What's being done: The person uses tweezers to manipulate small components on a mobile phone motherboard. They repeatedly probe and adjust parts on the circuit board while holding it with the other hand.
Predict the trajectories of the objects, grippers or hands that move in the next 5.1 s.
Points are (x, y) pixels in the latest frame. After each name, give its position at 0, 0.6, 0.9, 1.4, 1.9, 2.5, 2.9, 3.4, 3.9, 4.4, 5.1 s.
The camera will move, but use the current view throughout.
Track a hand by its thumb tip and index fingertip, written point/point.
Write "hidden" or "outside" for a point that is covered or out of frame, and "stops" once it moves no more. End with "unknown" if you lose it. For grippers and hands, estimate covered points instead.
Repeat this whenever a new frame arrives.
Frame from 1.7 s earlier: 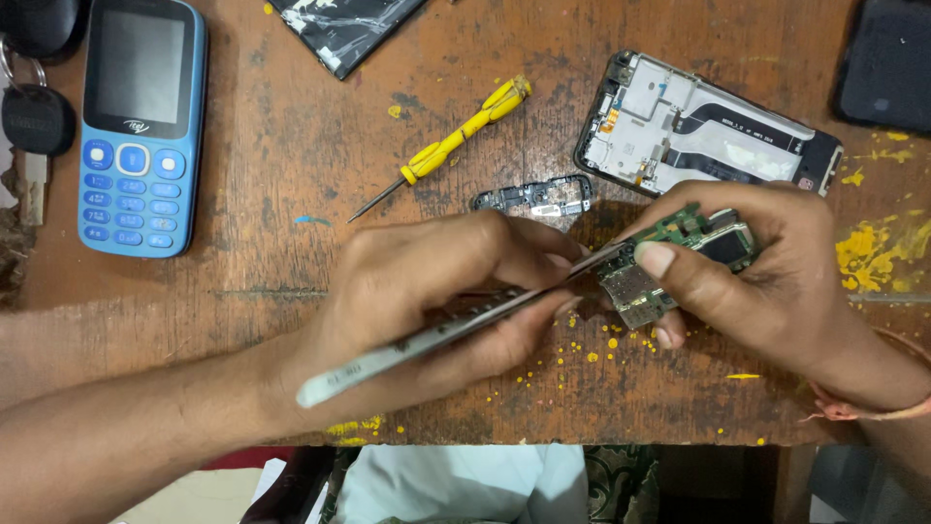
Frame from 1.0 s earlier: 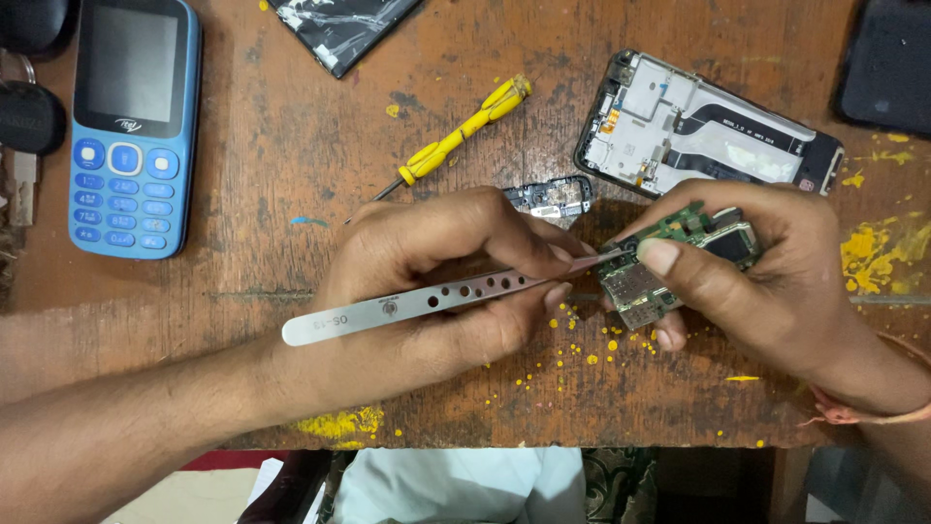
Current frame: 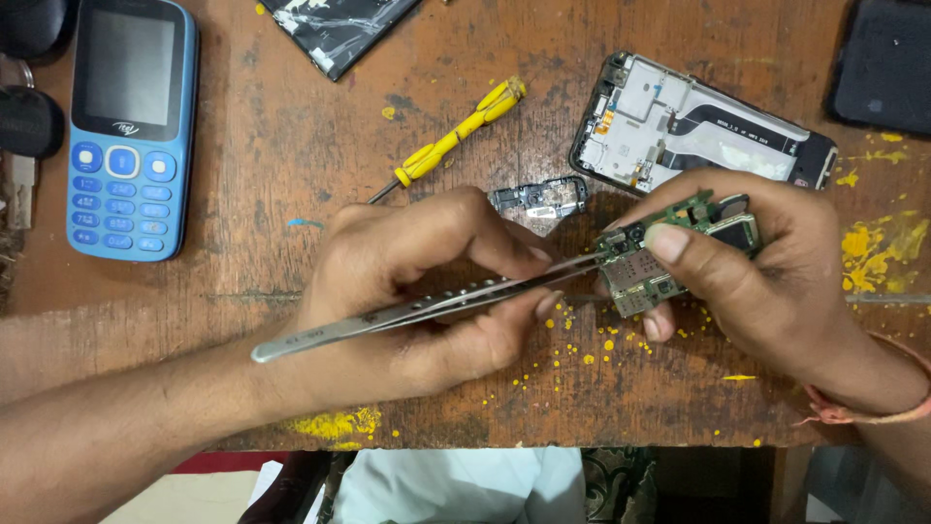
metal tweezers: (433, 309) (444, 326) (454, 348) (472, 355) (471, 359) (438, 322) (432, 319) (443, 363) (448, 356) (443, 361) (442, 370)
green phone motherboard: (676, 252) (671, 240) (669, 219) (677, 218) (677, 216) (706, 203) (710, 211) (719, 214) (716, 220) (712, 228) (701, 233)
left hand: (528, 322)/(517, 282) (525, 313)/(507, 286) (538, 339)/(522, 320) (544, 343)/(518, 322) (547, 352)/(529, 320) (539, 328)/(527, 289) (533, 336)/(519, 289) (536, 329)/(508, 309) (548, 331)/(518, 307) (540, 337)/(524, 311) (543, 358)/(532, 330)
right hand: (660, 233)/(633, 236) (661, 229)/(632, 193) (684, 205)/(649, 167) (687, 196)/(648, 166) (690, 192)/(648, 163) (670, 264)/(689, 111) (666, 265)/(696, 139) (662, 258)/(730, 144) (663, 273)/(733, 146) (659, 276)/(724, 157) (664, 287)/(685, 165)

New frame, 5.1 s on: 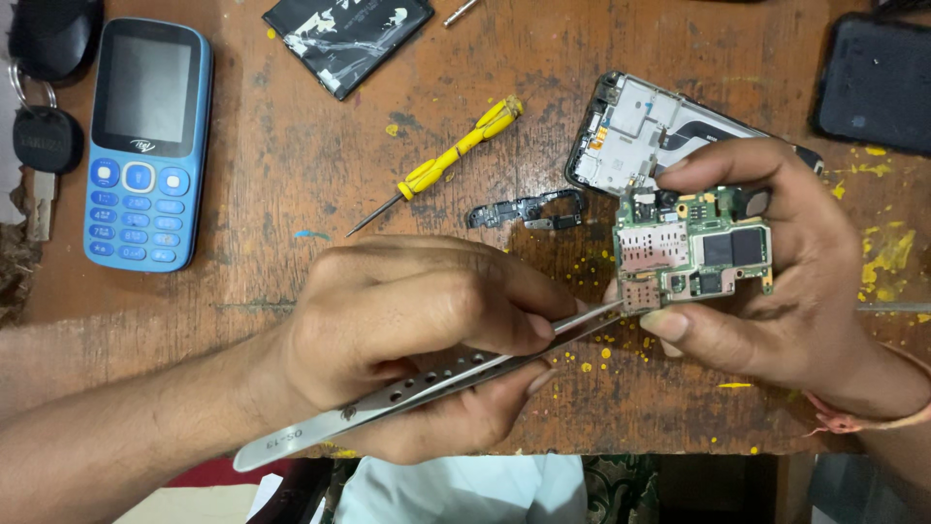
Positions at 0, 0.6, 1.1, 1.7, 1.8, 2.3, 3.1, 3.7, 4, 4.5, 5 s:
metal tweezers: (436, 383) (431, 382) (428, 368) (429, 363) (428, 361) (428, 361) (425, 408) (436, 403) (435, 398) stops
green phone motherboard: (694, 245) (690, 244) (691, 244) (687, 249) (686, 249) (681, 260) (683, 252) (677, 252) stops
left hand: (536, 371)/(525, 343) (532, 372)/(515, 346) (530, 372)/(508, 341) (528, 377)/(511, 343) (529, 374)/(509, 344) (522, 371)/(508, 353) (550, 349)/(517, 331) (553, 348)/(524, 333) (548, 350)/(518, 328) stops
right hand: (658, 298)/(677, 177) (663, 307)/(670, 186) (660, 308)/(672, 184) (655, 307)/(670, 185) (650, 310)/(663, 182) (657, 330)/(640, 206) (635, 305)/(701, 186) (621, 308)/(708, 180) (637, 314)/(665, 254) (642, 304)/(660, 242) (634, 308)/(641, 243)

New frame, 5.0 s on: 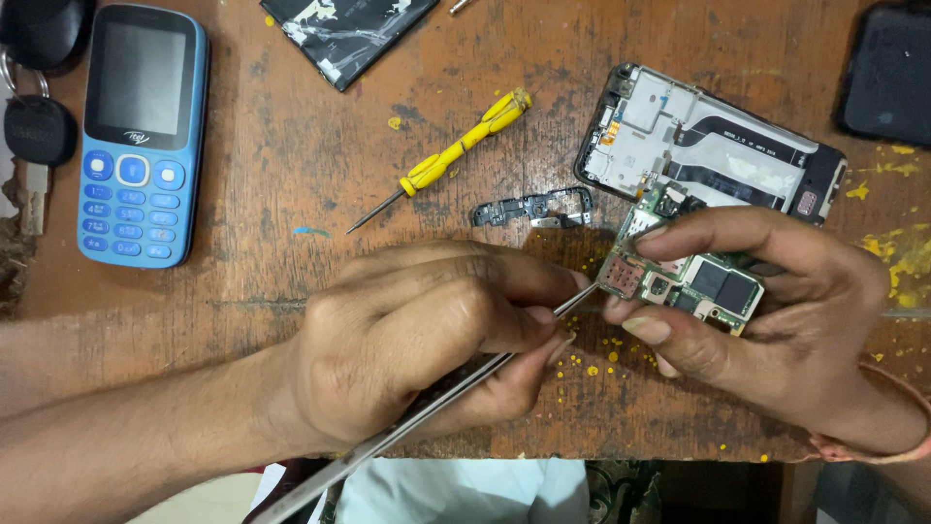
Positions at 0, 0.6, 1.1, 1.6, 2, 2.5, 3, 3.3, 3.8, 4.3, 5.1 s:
metal tweezers: (433, 405) (424, 383) (421, 383) (415, 380) (405, 364) (401, 349) (417, 369) (413, 364) (431, 383) (407, 358) (444, 369)
left hand: (559, 353)/(525, 334) (554, 343)/(526, 312) (560, 347)/(525, 318) (554, 347)/(523, 322) (543, 361)/(525, 336) (542, 365)/(523, 345) (551, 360)/(527, 332) (551, 354)/(527, 332) (548, 341)/(523, 321) (535, 347)/(518, 329) (544, 322)/(571, 271)
right hand: (646, 312)/(655, 245) (656, 294)/(652, 240) (652, 296)/(651, 239) (647, 311)/(655, 245) (654, 319)/(650, 260) (657, 322)/(655, 265) (653, 312)/(656, 249) (648, 309)/(654, 245) (640, 306)/(652, 237) (642, 306)/(647, 240) (630, 317)/(640, 247)

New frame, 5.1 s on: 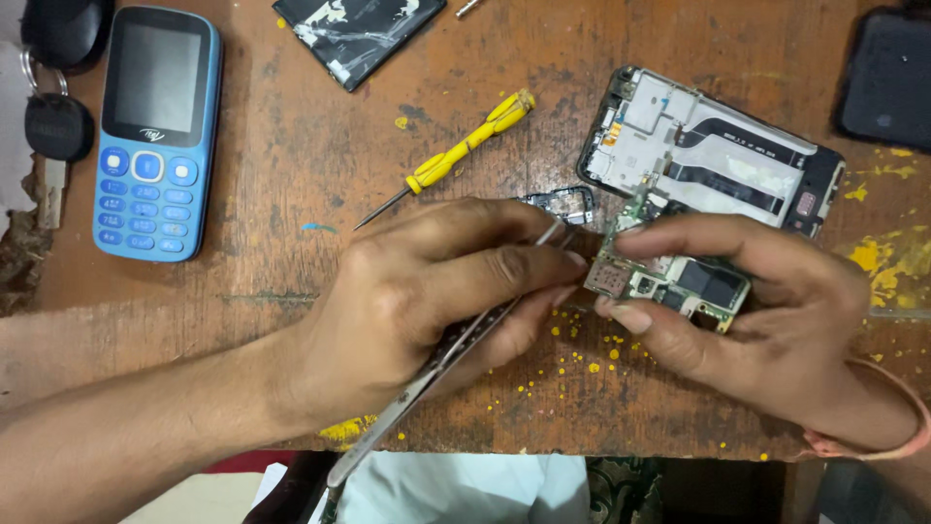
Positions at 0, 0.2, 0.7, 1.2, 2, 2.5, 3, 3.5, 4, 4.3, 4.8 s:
metal tweezers: (451, 354) (457, 359) (461, 369) (454, 373) (449, 379) (440, 355) (429, 378) (428, 367) (440, 378) (437, 378) (425, 411)
green phone motherboard: (673, 263) (674, 269) (669, 280) (667, 281) (664, 282) (665, 260) (680, 244) (677, 239) (673, 246) (669, 252) (642, 277)
left hand: (549, 310)/(575, 260) (542, 316)/(569, 269) (545, 313)/(564, 273) (554, 312)/(567, 272) (549, 328)/(567, 275) (539, 316)/(561, 276) (552, 316)/(559, 258) (558, 321)/(529, 283) (550, 304)/(540, 288) (533, 309)/(519, 306) (530, 322)/(509, 342)
right hand: (632, 309)/(643, 240) (640, 325)/(650, 243) (623, 327)/(642, 248) (620, 329)/(638, 253) (606, 327)/(624, 240) (640, 300)/(633, 244) (681, 292)/(646, 207) (669, 289)/(646, 204) (647, 286)/(638, 209) (646, 299)/(643, 197) (649, 271)/(622, 208)

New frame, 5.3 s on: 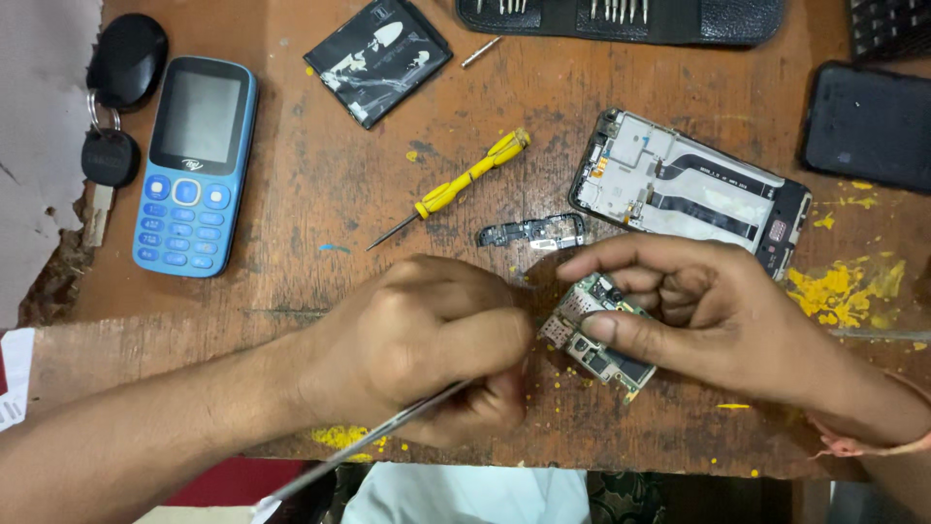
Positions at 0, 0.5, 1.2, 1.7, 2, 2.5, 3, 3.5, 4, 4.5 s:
metal tweezers: (404, 416) (420, 383) (410, 332) (415, 330) (415, 331) (419, 334) (421, 331) (425, 341) (462, 378) (471, 374)
green phone motherboard: (601, 333) (598, 329) (599, 301) stops
left hand: (497, 378)/(460, 379) (538, 373)/(529, 355) (505, 332)/(496, 309) (513, 324)/(501, 304) (519, 327)/(502, 307) (525, 329)/(505, 307) (524, 326)/(504, 304) (540, 324)/(514, 307) (549, 339)/(520, 320) (566, 354)/(527, 316)
right hand: (596, 335)/(576, 274) (612, 327)/(582, 272) (612, 307)/(581, 250) (605, 321)/(586, 258) (606, 322)/(588, 263) (607, 317)/(591, 259) (606, 321)/(591, 258) (604, 322)/(594, 262) (602, 320)/(613, 281) (600, 316)/(619, 278)

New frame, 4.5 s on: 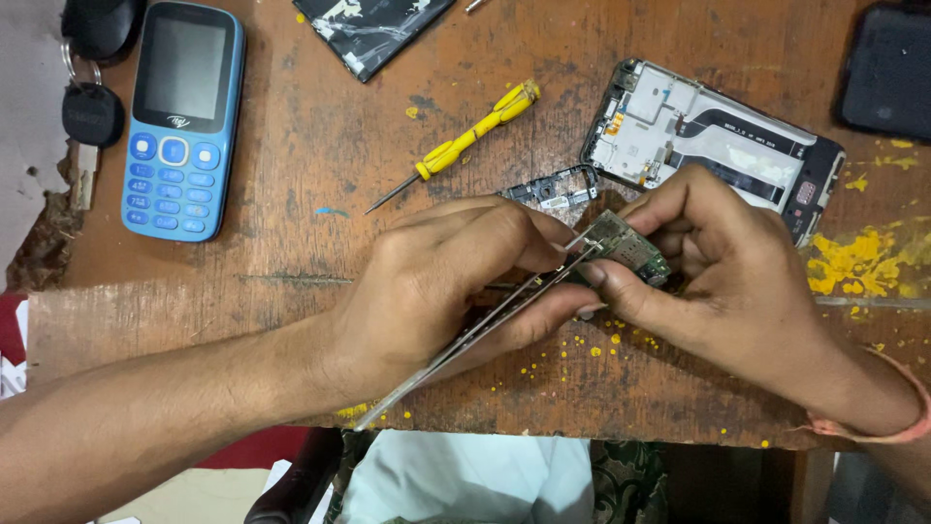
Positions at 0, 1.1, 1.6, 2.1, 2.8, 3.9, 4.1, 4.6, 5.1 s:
metal tweezers: (476, 330) (475, 319) (438, 312) (452, 322) (453, 318) (439, 277) stops
green phone motherboard: (617, 259) (617, 259) (606, 242) (610, 240) (605, 235) (631, 216) (634, 218) (637, 219) (643, 210)
left hand: (578, 311)/(537, 270) (591, 291)/(555, 251) (567, 254)/(536, 247) (557, 272)/(532, 262) (547, 272)/(525, 256) (544, 265)/(552, 213) (545, 271)/(552, 220) (541, 268)/(551, 214) (540, 271)/(555, 213)
right hand: (613, 276)/(634, 236) (620, 278)/(640, 238) (639, 232)/(618, 193) (645, 223)/(616, 187) (650, 212)/(621, 166) (658, 244)/(656, 147) (634, 282)/(652, 152) (647, 275)/(652, 144) (654, 269)/(683, 134)

